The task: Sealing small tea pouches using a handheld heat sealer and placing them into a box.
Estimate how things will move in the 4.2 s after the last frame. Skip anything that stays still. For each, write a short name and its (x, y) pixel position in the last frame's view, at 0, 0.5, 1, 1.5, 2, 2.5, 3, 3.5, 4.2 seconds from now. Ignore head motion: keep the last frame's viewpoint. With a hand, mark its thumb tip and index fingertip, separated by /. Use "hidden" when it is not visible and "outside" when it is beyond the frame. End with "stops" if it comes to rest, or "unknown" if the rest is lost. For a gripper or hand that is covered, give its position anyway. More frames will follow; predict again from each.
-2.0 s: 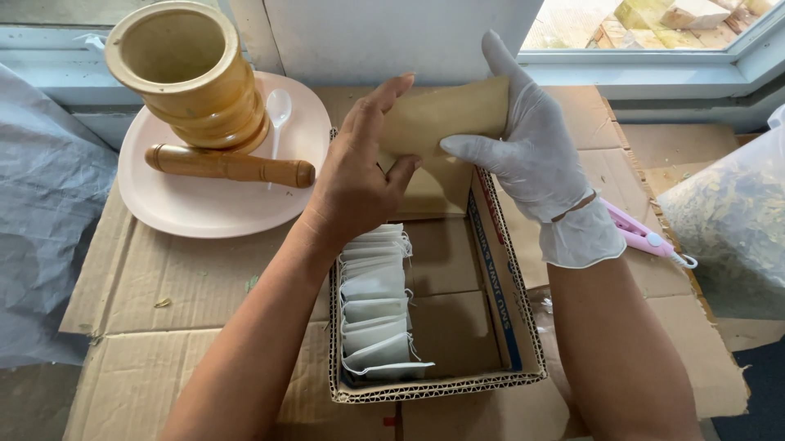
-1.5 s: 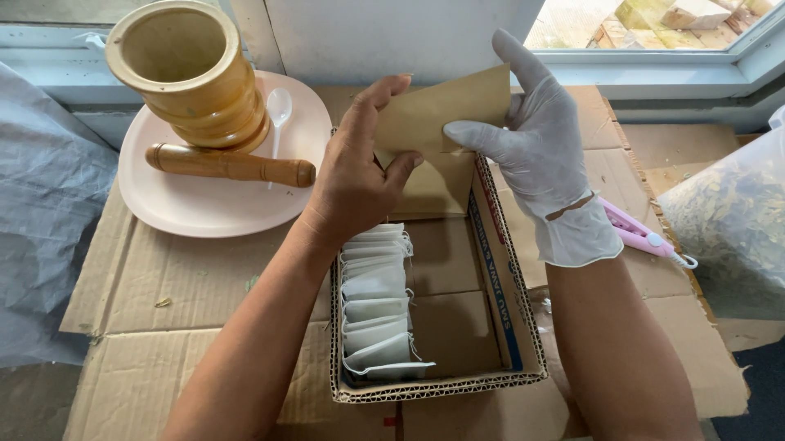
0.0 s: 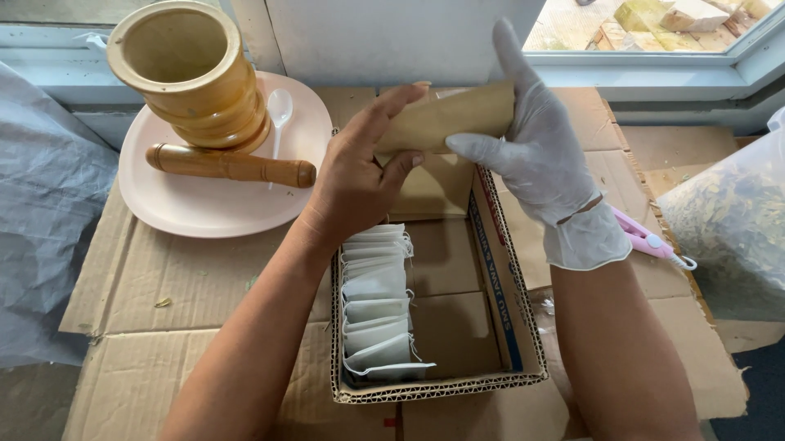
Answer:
brown kraft paper pouch: (445, 118) (435, 115) (444, 112) (445, 113) (452, 114) (448, 142) (434, 145) (436, 157) (439, 169)
left hand: (415, 155)/(418, 91) (411, 145)/(398, 79) (402, 128)/(404, 123) (405, 130)/(409, 127) (409, 136)/(412, 134) (421, 162)/(408, 163) (431, 157)/(407, 78) (425, 152)/(415, 128) (418, 158)/(422, 143)
right hand: (455, 140)/(501, 25) (456, 125)/(494, 37) (457, 108)/(523, 18) (479, 95)/(548, 9) (530, 72)/(578, 6) (481, 95)/(525, 25) (469, 99)/(498, 51) (457, 110)/(476, 66) (469, 109)/(460, 65)

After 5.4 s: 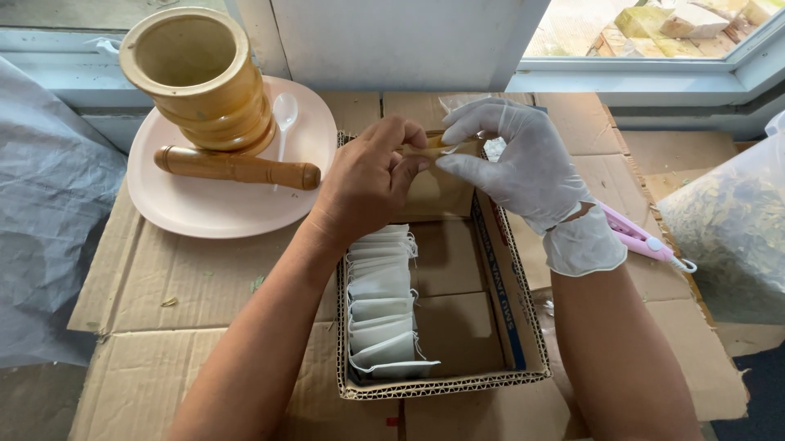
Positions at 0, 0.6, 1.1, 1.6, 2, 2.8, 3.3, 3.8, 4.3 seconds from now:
right hand: (441, 163)/(445, 142) (458, 140)/(473, 119) (490, 124)/(485, 114) (462, 145)/(467, 144) (453, 131)/(451, 150) (442, 150)/(446, 141) (455, 153)/(459, 135) (463, 147)/(461, 134) (436, 144)/(443, 104)

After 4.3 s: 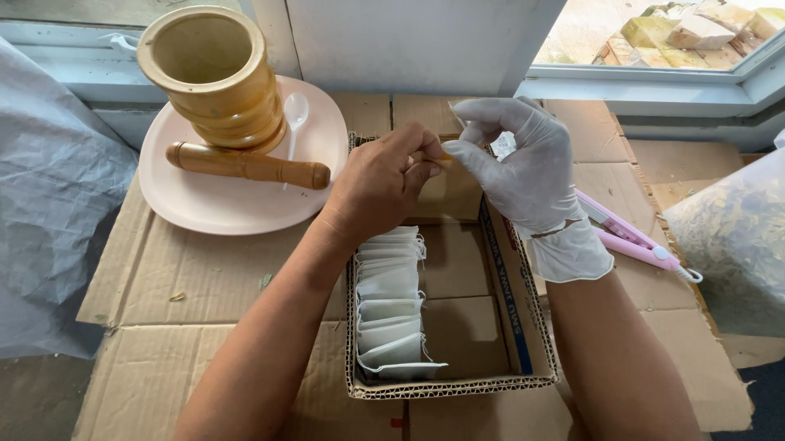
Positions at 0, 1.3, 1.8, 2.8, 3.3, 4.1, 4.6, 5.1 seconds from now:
brown kraft paper pouch: (449, 181) (443, 180) (445, 183) (443, 185) (443, 185) (439, 184) (432, 184) (431, 176)
left hand: (432, 161)/(432, 157) (436, 176)/(434, 167) (441, 175)/(449, 161) (443, 173)/(426, 148) (444, 173)/(440, 142) (421, 155)/(425, 127) (418, 152)/(413, 130) (445, 149)/(437, 119)
right hand: (448, 147)/(457, 108) (457, 169)/(449, 103) (465, 173)/(453, 89) (461, 160)/(462, 139) (467, 164)/(464, 145) (463, 164)/(461, 139) (451, 159)/(450, 125) (446, 169)/(450, 120)

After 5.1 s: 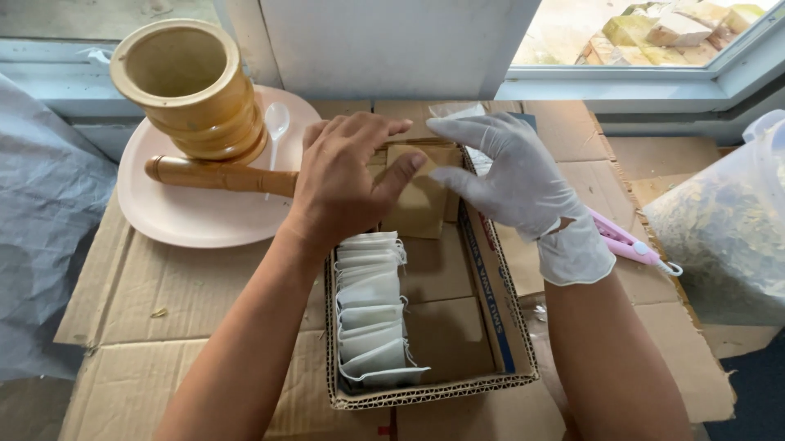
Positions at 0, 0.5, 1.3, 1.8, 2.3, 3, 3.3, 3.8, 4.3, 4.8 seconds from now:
pink handheld heat sealer: (621, 241) (621, 241) (640, 221) (677, 188) (587, 158) (482, 146) (503, 135) (481, 144) (450, 157) (430, 150)
left hand: (419, 155)/(411, 125) (563, 226)/(559, 148) (573, 232)/(586, 203) (569, 193)/(603, 168) (494, 185)/(509, 131) (390, 184)/(374, 145) (405, 179)/(394, 144) (404, 166)/(398, 129) (408, 179)/(382, 124) (398, 182)/(390, 137)
right hand: (423, 174)/(425, 125) (541, 184)/(556, 149) (578, 246)/(597, 215) (607, 203)/(610, 173) (515, 186)/(534, 131) (455, 176)/(461, 123) (468, 172)/(475, 118) (444, 166)/(442, 124) (432, 164)/(427, 136) (421, 155)/(424, 137)

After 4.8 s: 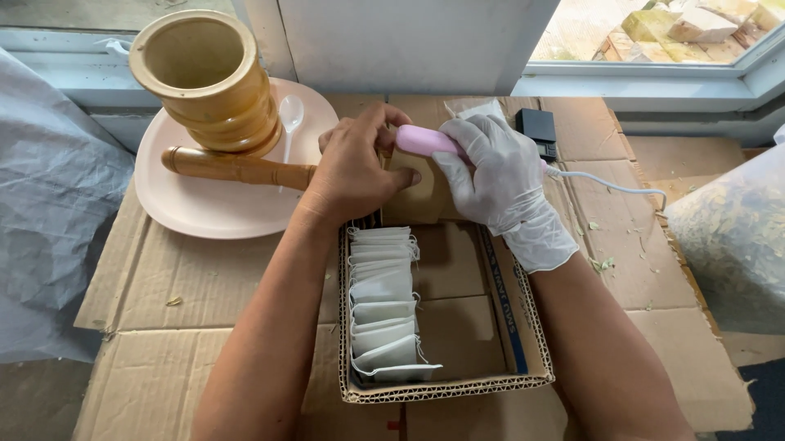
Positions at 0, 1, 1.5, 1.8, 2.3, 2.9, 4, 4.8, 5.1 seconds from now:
left hand: (411, 177)/(404, 131) (415, 174)/(412, 136) (415, 173)/(409, 142) (415, 173)/(409, 143) (413, 170)/(408, 142) (416, 170)/(409, 141) (419, 159)/(410, 143) (422, 158)/(411, 143) (424, 165)/(406, 145)

